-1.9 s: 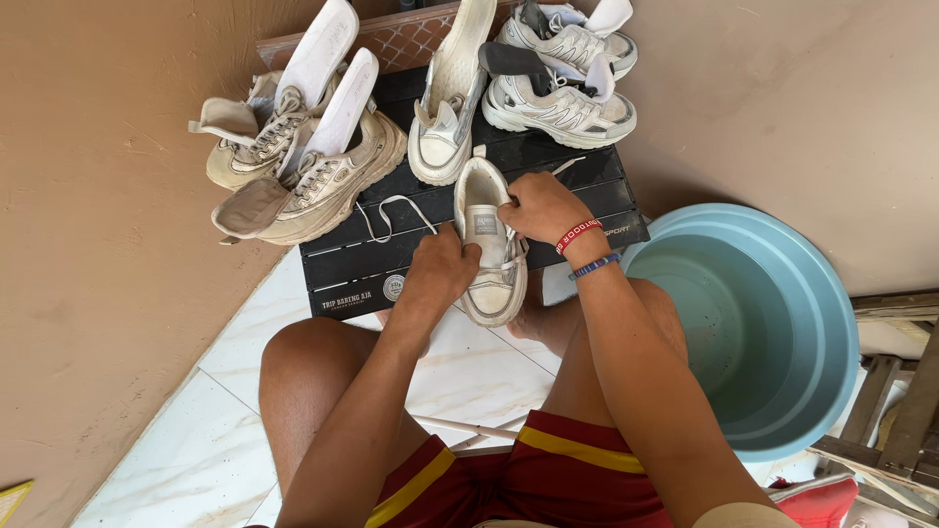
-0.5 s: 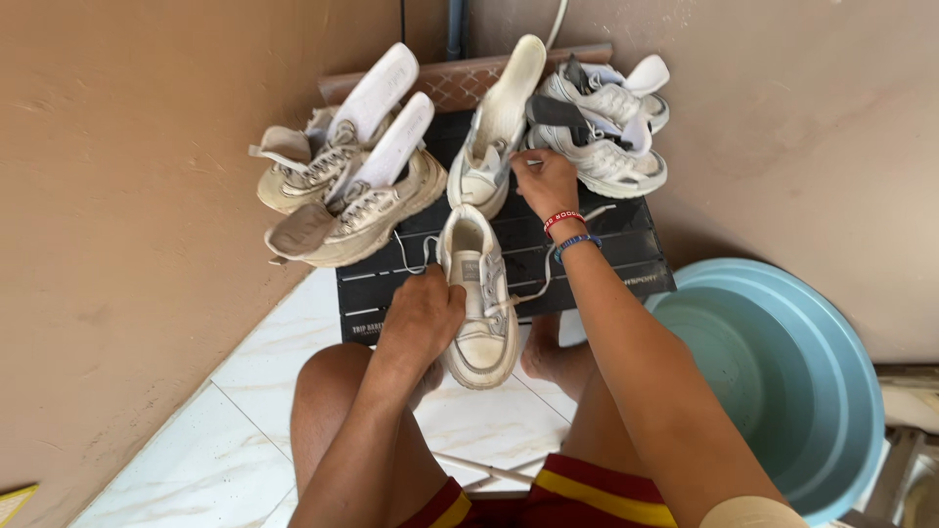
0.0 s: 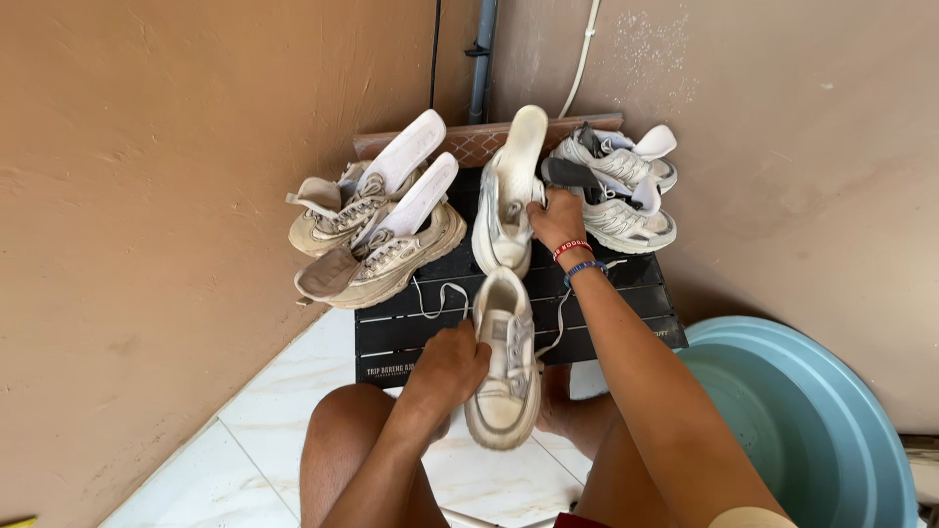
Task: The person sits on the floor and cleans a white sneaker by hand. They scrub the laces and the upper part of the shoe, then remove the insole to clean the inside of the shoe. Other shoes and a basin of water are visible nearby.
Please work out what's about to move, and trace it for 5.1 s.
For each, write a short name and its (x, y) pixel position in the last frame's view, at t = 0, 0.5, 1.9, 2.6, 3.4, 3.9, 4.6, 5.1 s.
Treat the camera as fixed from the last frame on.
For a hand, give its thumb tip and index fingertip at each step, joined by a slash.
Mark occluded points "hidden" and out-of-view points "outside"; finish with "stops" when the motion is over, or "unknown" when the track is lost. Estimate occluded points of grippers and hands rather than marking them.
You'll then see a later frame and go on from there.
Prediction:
white low-top sneaker: (503, 359) (506, 356) (485, 306) stops
white shoelace: (524, 361) (524, 361) (491, 329) (493, 325) (495, 325) (490, 313) (489, 326) (490, 334)
left hand: (483, 343)/(472, 342) (484, 342)/(476, 352) (469, 312)/(453, 293) (484, 297)/(477, 296) (484, 297)/(502, 266) (479, 293)/(490, 253) (479, 312)/(459, 306) (483, 313)/(462, 305)
right hand: (535, 208)/(533, 217) (539, 182)/(526, 181) (502, 338)/(492, 333) (509, 344)/(491, 333) (497, 334)/(503, 339) (491, 341)/(496, 342) (492, 345)/(501, 344) (488, 348)/(490, 352)

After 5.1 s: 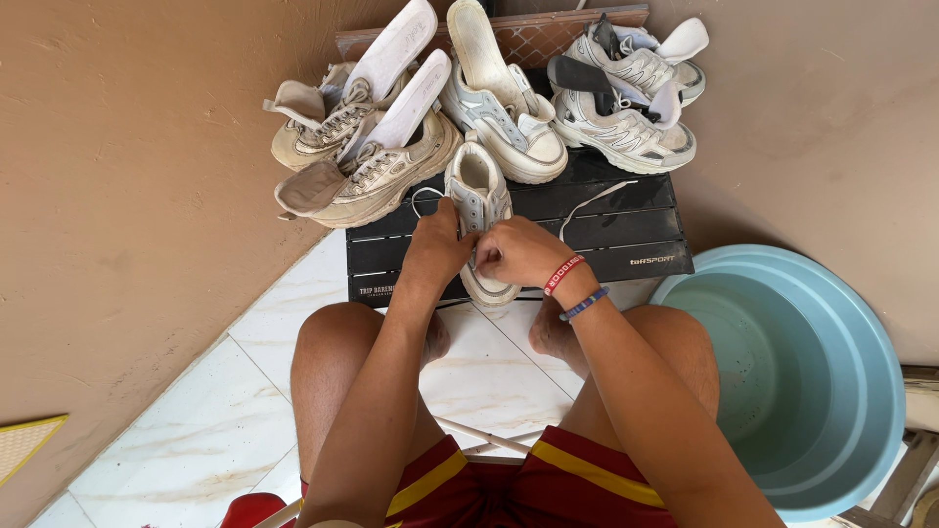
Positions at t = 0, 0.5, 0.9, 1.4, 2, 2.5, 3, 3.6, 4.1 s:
white shoelace: (480, 252) (482, 256) (490, 271) (483, 250) (496, 252) (497, 248) (491, 251) (492, 281) (500, 289)
right hand: (479, 268)/(481, 272) (489, 261)/(483, 266) (492, 282)/(493, 287) (470, 246)/(491, 256) (473, 319)/(492, 335) (497, 233)/(522, 244) (486, 258)/(489, 256) (486, 301)/(487, 302) (499, 318)/(496, 323)

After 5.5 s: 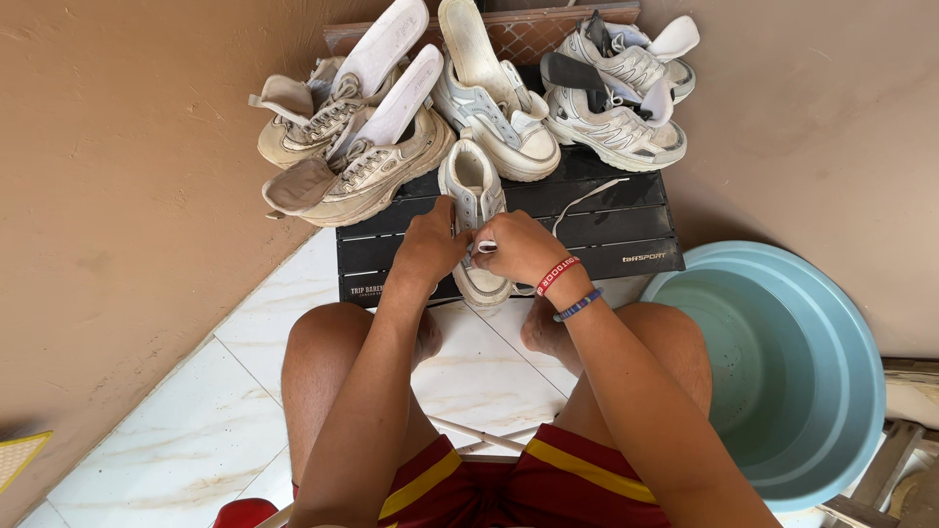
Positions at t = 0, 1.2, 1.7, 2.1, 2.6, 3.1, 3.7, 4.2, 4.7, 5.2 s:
white shoelace: (487, 248) (506, 244) (506, 240) (502, 246) (521, 262) (529, 259) (525, 250) (545, 240) (515, 252) (525, 248)
left hand: (470, 231)/(452, 223) (468, 231)/(452, 234) (487, 247)/(488, 244) (485, 251)/(492, 241) (494, 248)/(501, 221) (493, 248)/(503, 221) (497, 252)/(504, 222) stops
right hand: (477, 260)/(479, 260) (487, 233)/(490, 234) (511, 241)/(513, 228) (502, 247)/(503, 250) (501, 227)/(510, 238) (503, 224)/(501, 236) (512, 207)/(506, 214) (542, 193)/(538, 195) (514, 241)/(504, 248) (519, 213)/(507, 219)

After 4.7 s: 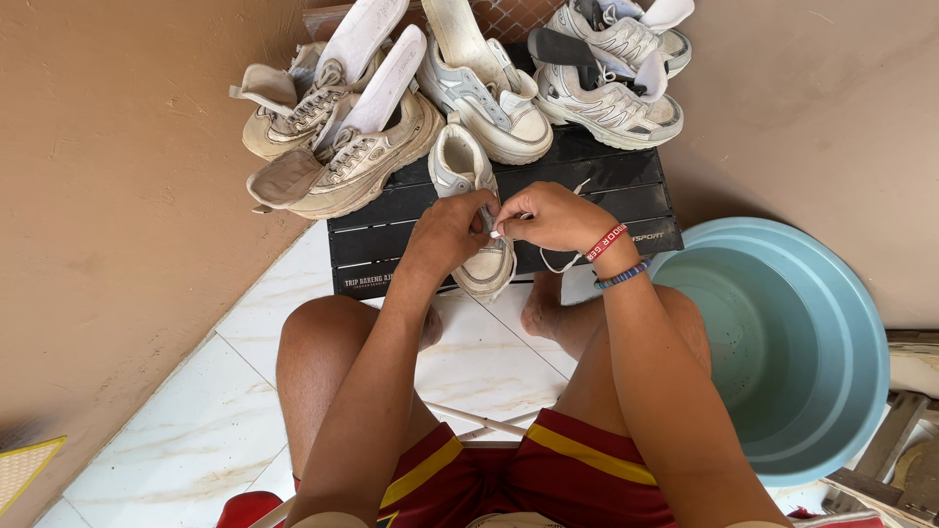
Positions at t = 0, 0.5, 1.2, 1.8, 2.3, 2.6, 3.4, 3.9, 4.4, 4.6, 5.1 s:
white shoelace: (506, 236) (514, 232) (526, 233) (524, 252) (517, 241) (517, 231) (518, 247) (524, 242) stops
left hand: (487, 242)/(496, 215) (484, 241)/(497, 210) (486, 254)/(497, 215) (503, 253)/(437, 175) (499, 250)/(442, 174) (500, 249)/(442, 174) (501, 249)/(444, 175) (500, 250)/(443, 174) (498, 250)/(443, 173) (500, 249)/(443, 172) (494, 241)/(450, 173)
right hand: (505, 225)/(495, 233) (507, 196)/(495, 203) (509, 182)/(506, 198) (506, 231)/(499, 236) (492, 212)/(483, 224) (500, 197)/(496, 209) (481, 227)/(480, 235) (496, 220)/(507, 224) (484, 229)/(481, 233) (484, 217)/(479, 218) (475, 205)/(475, 215)

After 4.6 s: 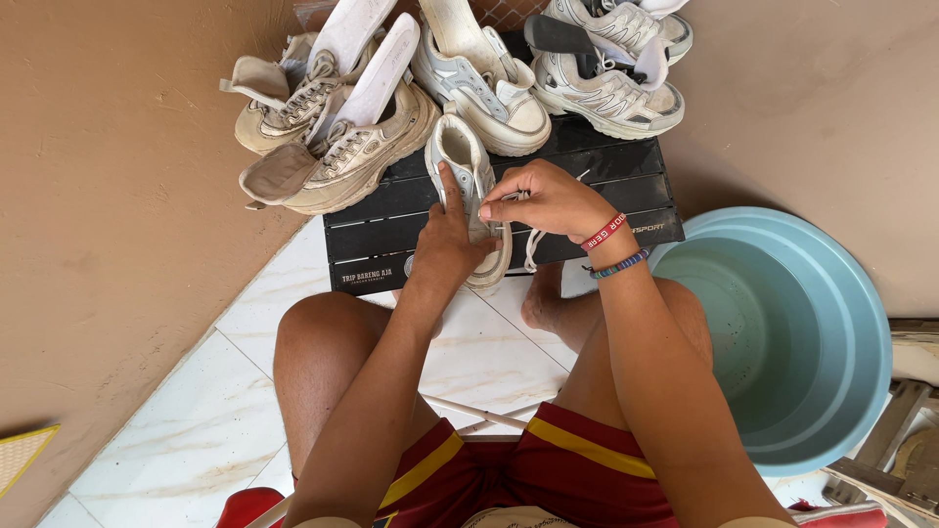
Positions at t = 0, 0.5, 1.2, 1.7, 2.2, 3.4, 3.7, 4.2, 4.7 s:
white shoelace: (516, 229) (515, 233) (509, 232) (513, 233) (511, 235) (496, 215) (496, 215) (506, 164) (484, 179)
left hand: (498, 243)/(438, 165) (492, 235)/(445, 166) (502, 233)/(448, 166) (503, 228)/(445, 165) (501, 233)/(434, 168) (472, 217)/(467, 219) (474, 219)/(473, 221) (474, 187)/(476, 194) (448, 162)/(465, 166)
right hand: (480, 211)/(475, 213) (470, 199)/(471, 209) (473, 212)/(467, 214) (468, 192)/(460, 188) (465, 193)/(455, 191) (498, 228)/(525, 222) (508, 217)/(521, 217) (520, 152)/(520, 144) (452, 251)/(481, 90)

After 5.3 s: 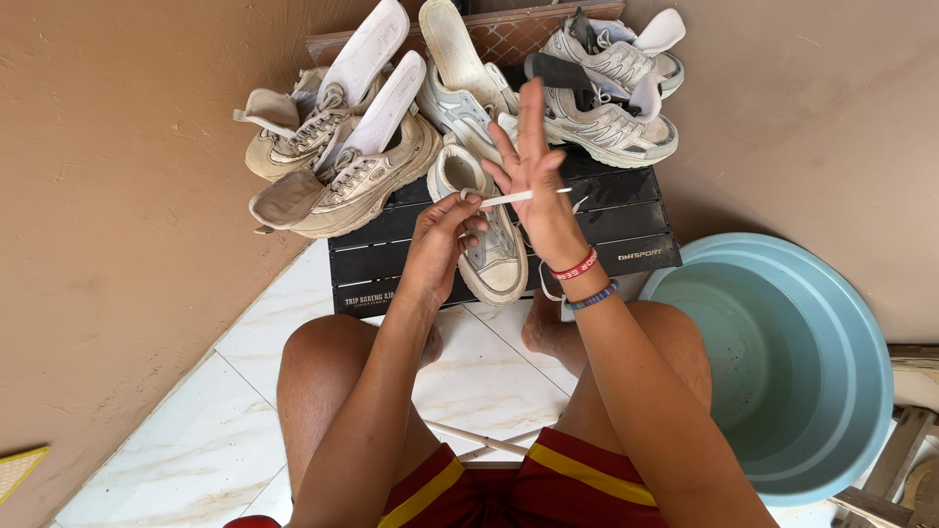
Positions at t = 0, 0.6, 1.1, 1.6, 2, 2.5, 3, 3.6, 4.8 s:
white shoelace: (514, 197) (527, 227) (489, 191) (475, 203) (486, 237) (542, 194) (562, 201) (494, 236) (493, 246)
left hand: (477, 201)/(482, 201) (434, 181)/(454, 183) (505, 223)/(527, 204) (495, 220)/(499, 192) (482, 217)/(490, 199) (506, 208)/(504, 236) (478, 197)/(488, 217) (479, 203)/(497, 208) (497, 197)/(500, 192)
right hand: (567, 158)/(540, 82) (563, 130)/(530, 107) (495, 224)/(497, 152) (457, 231)/(485, 154) (483, 220)/(505, 131) (604, 145)/(576, 100) (635, 127)/(563, 93) (482, 192)/(478, 191) (468, 232)/(484, 170)

